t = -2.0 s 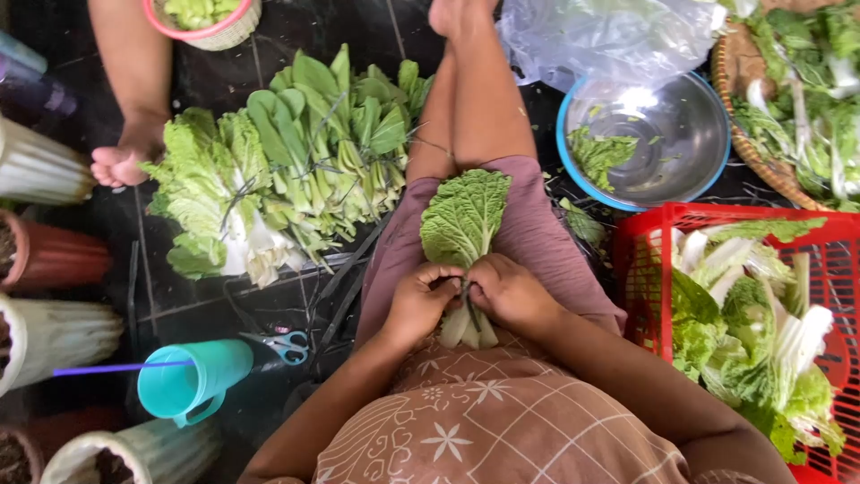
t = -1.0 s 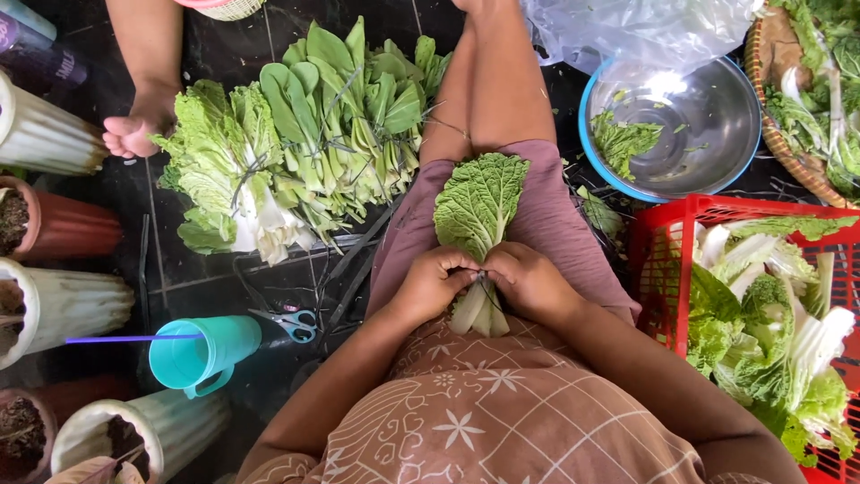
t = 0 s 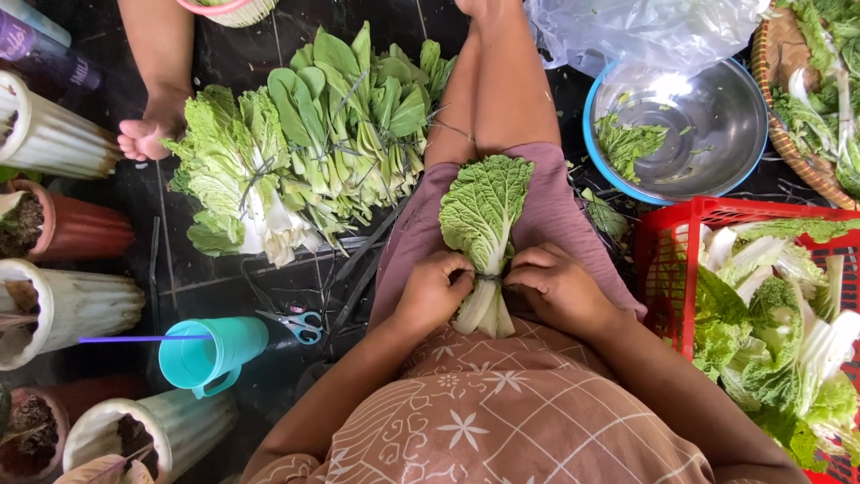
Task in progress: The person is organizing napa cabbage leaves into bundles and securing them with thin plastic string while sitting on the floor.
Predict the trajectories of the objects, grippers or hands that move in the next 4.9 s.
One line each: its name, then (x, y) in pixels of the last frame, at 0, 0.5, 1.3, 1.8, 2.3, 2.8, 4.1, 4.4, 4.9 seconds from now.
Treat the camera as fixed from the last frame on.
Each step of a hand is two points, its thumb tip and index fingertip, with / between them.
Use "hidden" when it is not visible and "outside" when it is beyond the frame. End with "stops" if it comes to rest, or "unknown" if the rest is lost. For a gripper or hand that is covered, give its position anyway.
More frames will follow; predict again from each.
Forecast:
napa cabbage bundle with broad crinkled leaf: (485, 239) (492, 227) (236, 142) stops
dark plastic string: (488, 277) (476, 263) (262, 166) stops
thin dark plastic string: hidden hidden hidden hidden hidden (646, 241) (624, 219) (648, 207) (604, 187)
left hand: (471, 269)/(472, 264) (480, 288)/(455, 239) (435, 240)/(422, 215) (481, 277)/(478, 254) (482, 278)/(479, 257) (473, 276)/(469, 257) (469, 277)/(473, 259) (493, 230)/(501, 206) (636, 150)/(650, 147)
right hand: (518, 281)/(506, 282) (546, 250)/(536, 236) (592, 225)/(589, 216) (621, 229)/(633, 211) (640, 206)/(633, 210) (667, 226)/(666, 221) (659, 182)/(656, 182) (704, 162)/(691, 167) (621, 181)/(611, 173)

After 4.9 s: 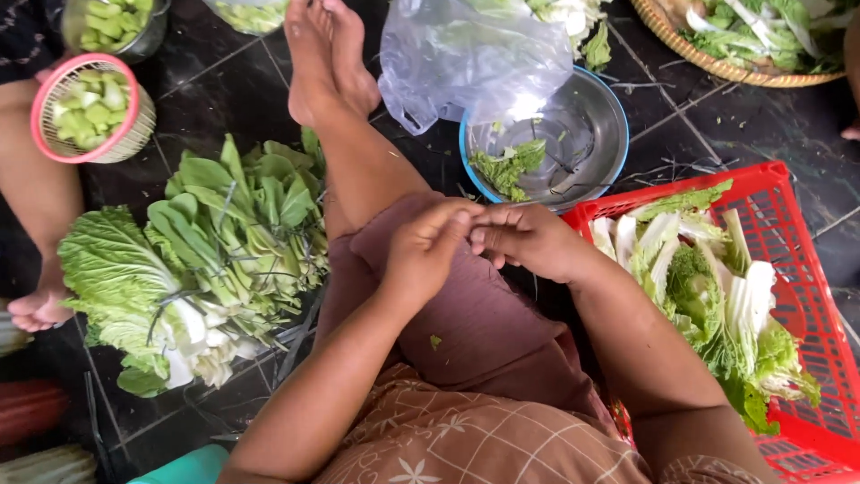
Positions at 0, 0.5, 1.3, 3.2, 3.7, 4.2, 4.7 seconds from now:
slim napa cabbage bundle with ragged leaves: hidden hidden (732, 320) (759, 324) (806, 325) (784, 347) (793, 331)
thin dark plastic string: (481, 231) hidden hidden (460, 307) stops
left hand: (468, 213)/(481, 205) (442, 238)/(443, 219) (461, 288)/(447, 229) unknown
right hand: (475, 237)/(468, 229) (516, 241)/(523, 242) (511, 261)/(511, 260) (733, 284)/(786, 297) (813, 271)/(829, 266) (752, 268)/(772, 300) (781, 294)/(795, 311)

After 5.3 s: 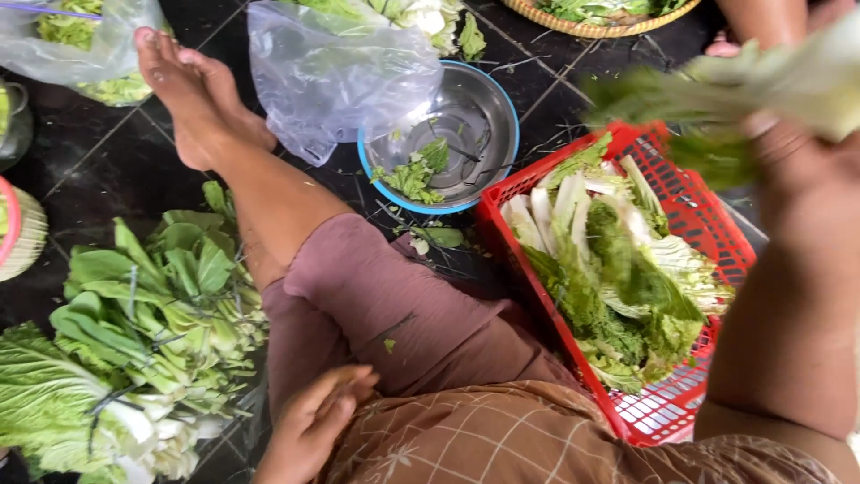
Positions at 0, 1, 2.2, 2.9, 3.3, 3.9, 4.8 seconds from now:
slim napa cabbage bundle with ragged leaves: (739, 101) (342, 345) (342, 328) (329, 322) (300, 330) (314, 353) (314, 353)
thin dark plastic string: (396, 324) hidden hidden hidden (376, 338) (308, 385) (338, 366)
single napa cabbage leaf: hidden (392, 351) (753, 119) hidden hidden hidden hidden
left hand: (352, 401)/(366, 369) (349, 342)/(381, 327) (365, 356)/(376, 339) (346, 338)/(376, 336) (329, 355)/(327, 336) (285, 415)/(287, 434) (269, 400)/(273, 398)
right hand: (755, 123)/(748, 55) (374, 349)/(358, 335) (565, 178)/(572, 182) (367, 399)/(352, 390) (395, 343)/(386, 319) (385, 337)/(379, 330) (359, 361)/(346, 354)

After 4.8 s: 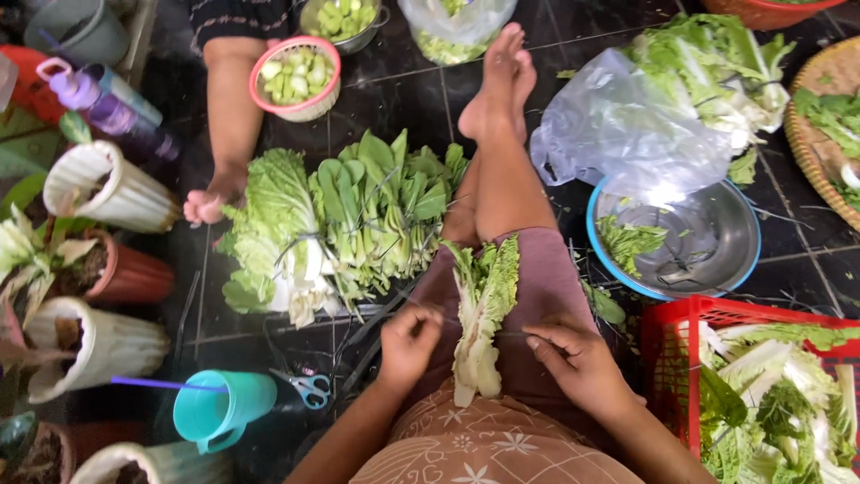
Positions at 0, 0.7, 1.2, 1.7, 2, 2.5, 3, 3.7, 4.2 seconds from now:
thin dark plastic string: (504, 332) (476, 316) (473, 320) (477, 323) (473, 322) (482, 324) (486, 322) (479, 328) (474, 330)
left hand: (437, 316)/(440, 317) (476, 327)/(481, 334) (471, 323)/(473, 327) (474, 330)/(476, 327) (465, 327)/(469, 323) (465, 329)/(465, 332) (475, 328)/(473, 327) (476, 329)/(483, 328) (469, 336)/(457, 306)
right hand: (531, 341)/(522, 328) (479, 319)/(480, 315) (481, 337)/(476, 332) (486, 325)/(491, 324) (480, 330)/(475, 323) (513, 323)/(497, 316) (516, 310)/(517, 315) (482, 335)/(480, 329) (484, 332)/(484, 331)

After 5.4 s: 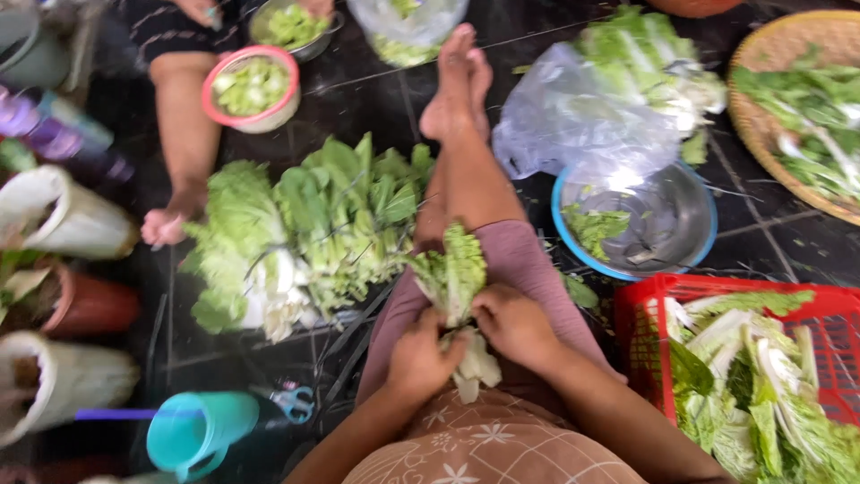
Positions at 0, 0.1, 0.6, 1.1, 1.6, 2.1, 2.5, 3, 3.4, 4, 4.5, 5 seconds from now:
slim napa cabbage bundle with ragged leaves: (460, 307) (462, 303) (321, 224) (287, 238) stops
thin dark plastic string: (460, 327) (466, 327) (322, 257) (288, 244) stops
grey plastic string: hidden hidden hidden hidden hidden hidden hidden (547, 256) (567, 249) (488, 282) (475, 314) (578, 381)
left hand: (461, 339)/(443, 324) (481, 344)/(445, 312) (346, 264)/(300, 244) (384, 291)/(351, 264) (467, 340)/(461, 310) (466, 339)/(460, 314) (463, 340)/(457, 315) (463, 342)/(456, 318) (467, 332)/(463, 307) (451, 282)/(461, 276) (433, 310)/(442, 312) (384, 344)/(382, 334)
right hand: (477, 308)/(475, 307) (480, 300)/(478, 288) (501, 283)/(497, 272) (519, 280)/(518, 270) (686, 278)/(677, 266) (568, 289)/(567, 286) (579, 284)/(577, 289) (565, 285)/(564, 285) (579, 276)/(579, 272) (584, 294)/(584, 288) (513, 330)/(508, 325) (676, 336)/(665, 326)

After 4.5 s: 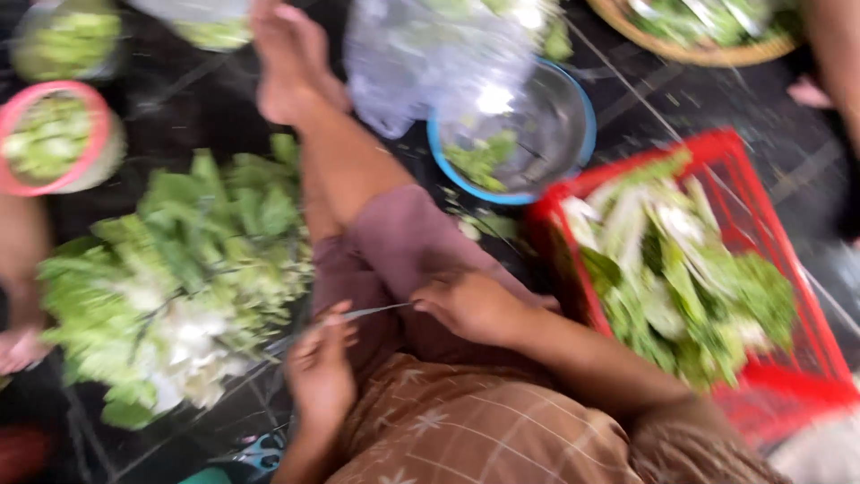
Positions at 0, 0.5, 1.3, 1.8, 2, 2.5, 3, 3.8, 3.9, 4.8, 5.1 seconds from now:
napa cabbage bunch with curly green tips: (726, 269) (726, 269) (721, 261) (821, 249) (725, 262) (665, 244) (795, 181) (391, 304) (388, 319) stops
grey plastic string: (376, 309) (501, 329) (501, 329) (501, 329) (501, 329) (501, 329) (501, 329) hidden hidden (369, 350) (366, 344)
left hand: (335, 321)/(347, 317) (309, 369)/(304, 359) (352, 350)/(355, 343) (355, 347)/(358, 341) (356, 348)/(358, 340) (357, 349)/(358, 341) (357, 354)/(357, 343) (344, 361)/(337, 348) (349, 361)/(338, 350) (348, 352)/(344, 349) (336, 341)/(340, 347)
right hand: (420, 308)/(416, 303) (571, 250)/(560, 244) (684, 231)/(692, 236) (787, 189)/(812, 204) (689, 213)/(709, 196) (638, 242)/(654, 243) (838, 163)/(858, 128) (414, 369)/(387, 380) (393, 383)/(381, 388) (474, 333)/(464, 327) (457, 319)/(453, 317)

